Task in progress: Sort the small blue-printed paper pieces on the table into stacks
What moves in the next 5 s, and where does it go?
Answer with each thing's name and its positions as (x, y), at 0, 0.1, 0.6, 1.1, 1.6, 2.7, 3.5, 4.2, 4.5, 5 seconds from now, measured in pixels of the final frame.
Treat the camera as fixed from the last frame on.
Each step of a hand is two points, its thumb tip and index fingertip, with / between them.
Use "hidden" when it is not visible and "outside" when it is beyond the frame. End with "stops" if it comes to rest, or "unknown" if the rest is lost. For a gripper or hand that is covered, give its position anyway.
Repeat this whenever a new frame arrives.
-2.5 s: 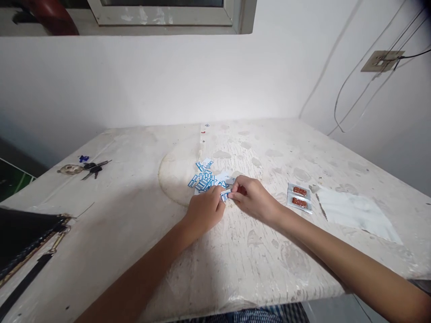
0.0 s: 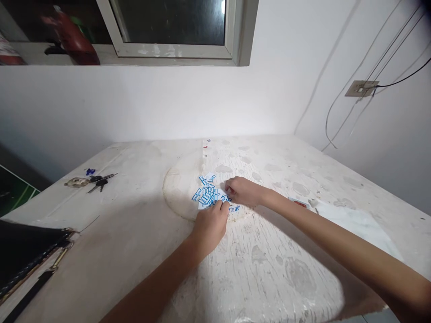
blue-printed paper piece with white back: hidden hidden (227, 189) (237, 187) (242, 194) (231, 204) hidden hidden hidden hidden
blue-printed paper piece with white back: hidden hidden hidden hidden (252, 203) hidden (248, 198) (249, 193) (251, 192) (248, 189)
right hand: (232, 194)/(228, 195) (232, 194)/(231, 195) (229, 197)/(224, 191) (241, 191)/(239, 192) (245, 193)/(247, 198) (237, 212)/(236, 211) (249, 195)/(244, 197) (251, 196)/(244, 191) (252, 194)/(247, 184) (252, 195)/(245, 185)

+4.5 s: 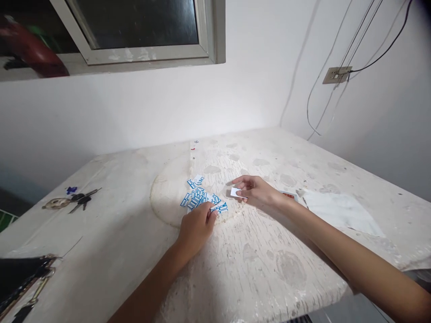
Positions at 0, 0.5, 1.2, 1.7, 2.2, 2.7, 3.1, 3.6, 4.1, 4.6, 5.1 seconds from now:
blue-printed paper piece with white back: (236, 192) (233, 190) (227, 203) (224, 208) (222, 210) (227, 207) (225, 212) (224, 211) hidden hidden hidden
right hand: (238, 194)/(232, 185) (237, 195)/(231, 186) (233, 203)/(231, 209) (227, 214)/(231, 216) (228, 216)/(231, 219) (232, 211)/(229, 211) (232, 216)/(222, 201) (228, 217)/(222, 212) (228, 213)/(221, 209) (227, 212)/(223, 212) (227, 213)/(222, 213)

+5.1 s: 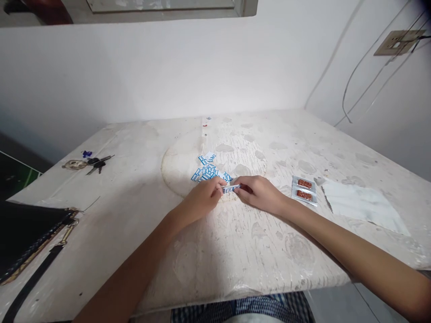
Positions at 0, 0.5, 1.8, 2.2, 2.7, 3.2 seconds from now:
stack of blue-printed paper pieces: (230, 188) (232, 187) (232, 187) (229, 186) (234, 178) (255, 151)
left hand: (221, 190)/(227, 188) (221, 189)/(228, 187) (227, 191)/(229, 188) (225, 191)/(226, 189) (230, 181)/(228, 184) (221, 177)/(223, 175)
right hand: (238, 190)/(232, 190) (238, 190)/(232, 189) (238, 188)/(232, 189) (236, 188)/(228, 190) (239, 179)/(234, 173) (257, 151)/(258, 145)

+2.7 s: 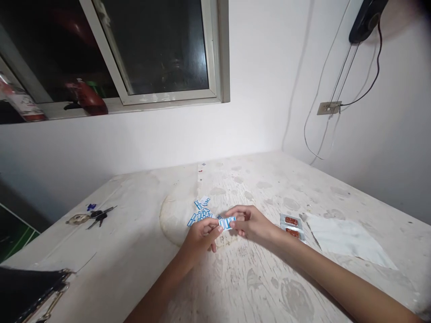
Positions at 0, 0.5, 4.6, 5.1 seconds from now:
stack of blue-printed paper pieces: (227, 223) (246, 193) (239, 194) (239, 194)
loose pile of blue-printed paper pieces: (202, 214) (202, 214) (208, 218) (209, 219)
left hand: (222, 226)/(222, 228) (216, 222)/(217, 219) unknown
right hand: (230, 223)/(226, 217) (247, 193)/(248, 188) (212, 254)/(213, 216) (208, 265)/(214, 221)

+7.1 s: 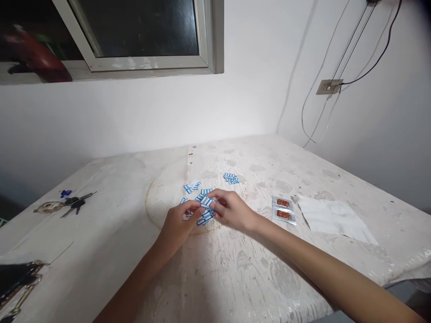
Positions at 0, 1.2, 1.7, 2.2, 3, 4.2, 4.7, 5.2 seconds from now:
small bunch of blue-printed paper pieces: (206, 204) (203, 210) (190, 203) (184, 202) (189, 205) (190, 204) (198, 213) (201, 215)
left hand: (203, 208)/(203, 208) (202, 208)/(202, 210) (193, 203)/(193, 205) (187, 200)/(187, 201) (191, 202)/(190, 202) (193, 203)/(193, 203) (201, 212)/(201, 216) (204, 218)/(203, 219)
right hand: (210, 204)/(204, 202) (208, 213)/(206, 211) (214, 206)/(208, 205) (209, 221)/(211, 216) (212, 220)/(216, 217) (216, 204)/(217, 204) (223, 192)/(221, 196) (217, 198)/(211, 192)

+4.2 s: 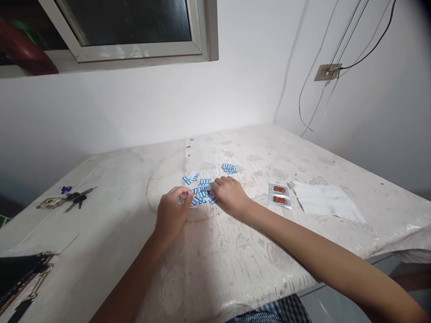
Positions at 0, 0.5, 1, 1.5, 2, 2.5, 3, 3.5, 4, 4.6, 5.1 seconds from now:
small bunch of blue-printed paper pieces: (189, 194) (197, 202) (200, 204) (199, 206) (202, 206) (203, 207) (207, 207) (200, 205) (187, 194) (194, 200) (202, 202)
blue-printed paper piece: (211, 188) (216, 183) (216, 194) (215, 192) (212, 196) (205, 207) hidden hidden hidden hidden hidden
left hand: (191, 193)/(192, 193) (200, 201)/(201, 205) (203, 206)/(203, 207) (199, 207)/(203, 208) (201, 211)/(204, 213) (202, 211)/(204, 211) (204, 210)/(205, 211) (200, 207)/(203, 211) (185, 193)/(187, 193) (196, 202)/(197, 206) (205, 201)/(204, 203)
right hand: (214, 193)/(215, 193) (221, 181)/(219, 185) (215, 186)/(209, 181) (222, 188)/(216, 189) (218, 196)/(213, 198) (214, 209)/(205, 213) (218, 207)/(207, 210) (221, 185)/(215, 185) (211, 196)/(203, 194) (216, 187)/(209, 191) (209, 188)/(208, 187)

